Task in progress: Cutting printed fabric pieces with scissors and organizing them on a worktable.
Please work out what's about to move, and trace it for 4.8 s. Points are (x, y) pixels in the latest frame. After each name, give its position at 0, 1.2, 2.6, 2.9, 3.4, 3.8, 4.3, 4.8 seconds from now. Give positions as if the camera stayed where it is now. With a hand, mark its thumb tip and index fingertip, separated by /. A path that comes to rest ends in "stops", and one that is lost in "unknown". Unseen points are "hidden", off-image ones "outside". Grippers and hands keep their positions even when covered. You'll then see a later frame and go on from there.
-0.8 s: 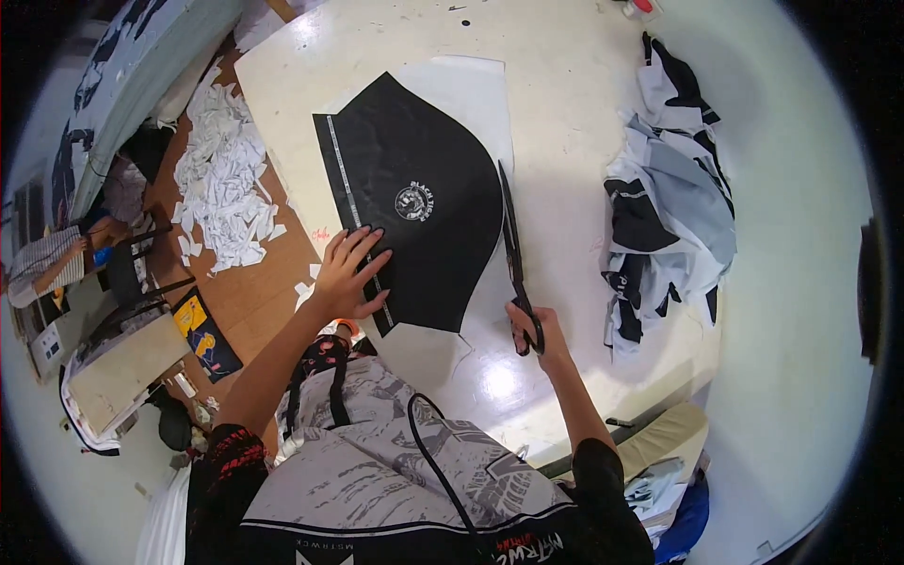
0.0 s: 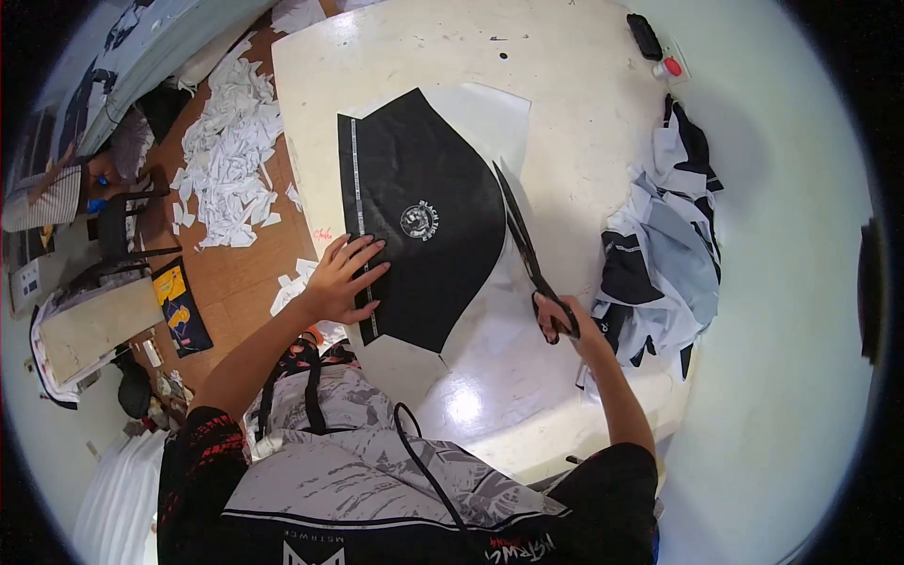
large black scissors: (534, 268) (538, 205) (491, 169) (481, 163) (460, 156) (454, 153) (478, 267) (503, 331)
black printed sleeve fabric piece: (420, 220) (424, 222) (428, 220) (431, 219) (436, 221) (437, 208) (442, 201) (445, 199)
left hand: (371, 302)/(385, 266) (374, 302)/(388, 267) (374, 303)/(390, 269) (374, 301)/(390, 269) (376, 305)/(391, 272) (383, 303)/(391, 267) (396, 302)/(404, 259) (400, 301)/(407, 256)
right hand: (544, 297)/(549, 322) (550, 231)/(575, 245) (503, 197)/(539, 212) (495, 190)/(530, 210) (471, 179)/(504, 199) (479, 180)/(474, 210) (471, 291)/(462, 314) (480, 371)/(479, 374)

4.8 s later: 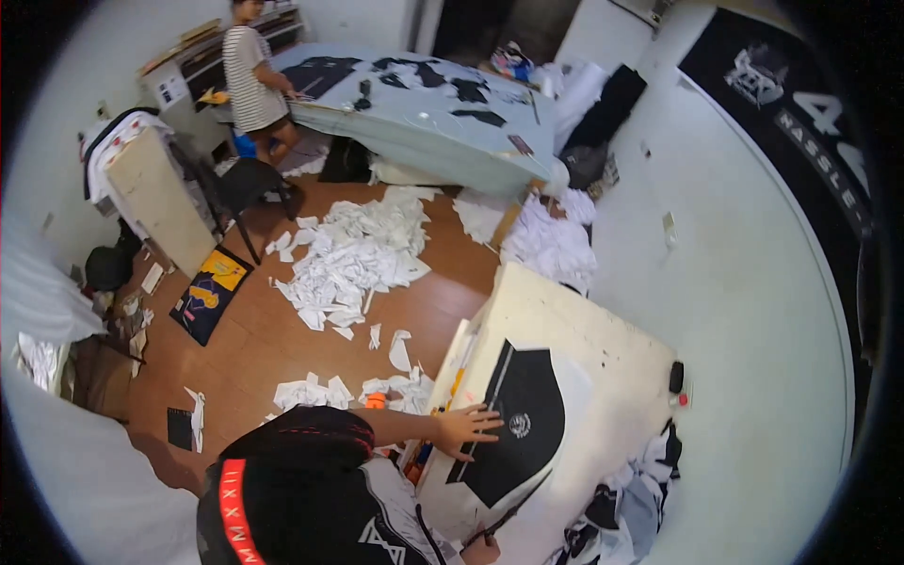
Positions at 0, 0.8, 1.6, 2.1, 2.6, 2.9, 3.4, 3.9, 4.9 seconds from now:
large black scissors: (508, 513) (525, 518) (469, 516) (422, 475) (439, 473) (447, 477) (378, 498) (365, 424) (369, 201)
black printed sleeve fabric piece: (518, 422) (513, 433) (535, 459) (540, 478) (540, 478) (540, 478) (540, 478) (540, 478) hidden
left hand: (471, 459)/(502, 437) (493, 468)/(522, 458) (564, 487)/(584, 469) (492, 402)/(501, 395) (471, 455)/(477, 454) (494, 449)/(482, 452) (420, 371)/(415, 380) (325, 317)/(322, 315) (279, 193)/(274, 200)
right hand: (478, 530)/(470, 534) (491, 523)/(493, 537) (427, 510)/(415, 517) (396, 479)/(378, 481) (397, 468)/(392, 464) (458, 383)/(451, 383) (440, 363)/(435, 367) (429, 304)/(428, 310) (364, 204)/(366, 206)

